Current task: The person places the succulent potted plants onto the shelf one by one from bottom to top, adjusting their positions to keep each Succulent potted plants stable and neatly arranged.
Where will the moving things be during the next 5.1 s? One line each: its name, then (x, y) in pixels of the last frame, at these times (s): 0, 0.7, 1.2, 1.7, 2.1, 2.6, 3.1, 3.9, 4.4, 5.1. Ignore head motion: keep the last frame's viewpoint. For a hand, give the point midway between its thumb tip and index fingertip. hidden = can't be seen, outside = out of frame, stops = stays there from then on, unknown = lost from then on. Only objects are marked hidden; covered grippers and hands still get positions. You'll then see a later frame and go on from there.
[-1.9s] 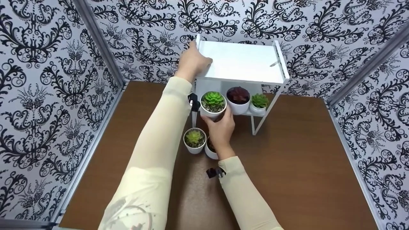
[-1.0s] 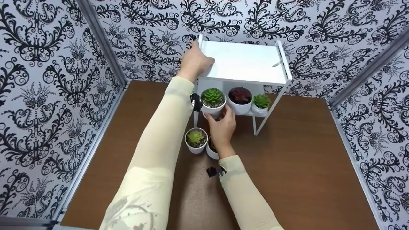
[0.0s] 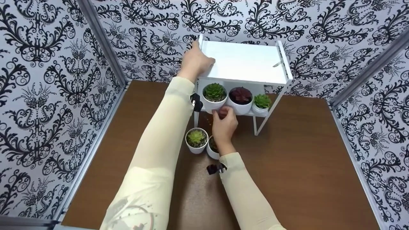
orange succulent in round white pot: (212, 149) (212, 149) (212, 149) (212, 149) (212, 149) (212, 149) (212, 149) (220, 146) stops
right hand: (219, 111) (218, 114) (219, 117) (219, 125) (219, 130) (218, 136) (218, 140) (220, 146) stops

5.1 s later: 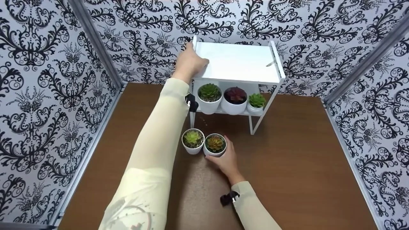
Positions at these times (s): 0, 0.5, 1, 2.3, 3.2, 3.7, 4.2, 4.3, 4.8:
orange succulent in round white pot: (215, 146) (215, 146) (217, 144) (225, 139) (233, 133) (234, 132) (239, 129) (240, 128) (248, 118)
right hand: (217, 148) (216, 147) (218, 146) (227, 140) (234, 134) (236, 134) (240, 131) (242, 130) (249, 120)

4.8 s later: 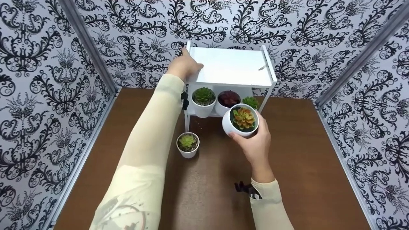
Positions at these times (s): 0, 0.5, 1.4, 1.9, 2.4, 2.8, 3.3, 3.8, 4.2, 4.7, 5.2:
orange succulent in round white pot: (241, 121) (255, 102) (263, 87) (265, 83) (264, 80) (263, 78) (262, 77) (261, 75) (261, 74) stops
right hand: (243, 123) (256, 104) (264, 89) (266, 84) (267, 81) (266, 80) (263, 78) stops

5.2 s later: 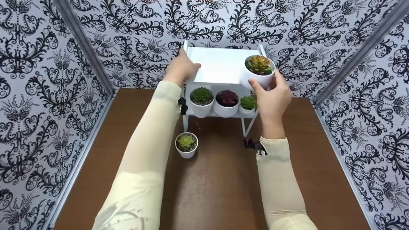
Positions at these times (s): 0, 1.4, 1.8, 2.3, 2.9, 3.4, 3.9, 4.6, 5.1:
right hand: (262, 75) (263, 76) (266, 79) (266, 85) (259, 92) (253, 99) (241, 107) (225, 121) (214, 129)

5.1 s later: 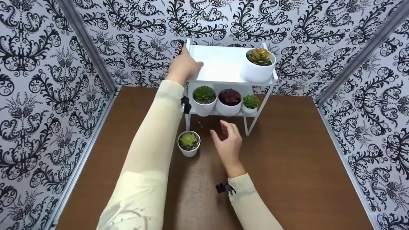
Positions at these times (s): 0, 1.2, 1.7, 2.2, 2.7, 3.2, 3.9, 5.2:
right hand: (217, 127) (196, 142) (193, 143) (191, 143) (190, 144) (191, 143) (191, 145) (190, 146)

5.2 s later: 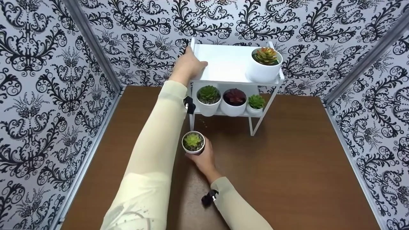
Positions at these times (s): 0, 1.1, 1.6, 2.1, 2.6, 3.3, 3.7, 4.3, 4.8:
yellow-green succulent in white pot: (193, 143) (199, 143) (207, 137) (210, 135) (213, 133) (216, 130) (218, 126) (224, 118) (228, 111)
right hand: (194, 146) (199, 146) (206, 140) (210, 138) (212, 136) (215, 132) (217, 129) (222, 122) (227, 114)

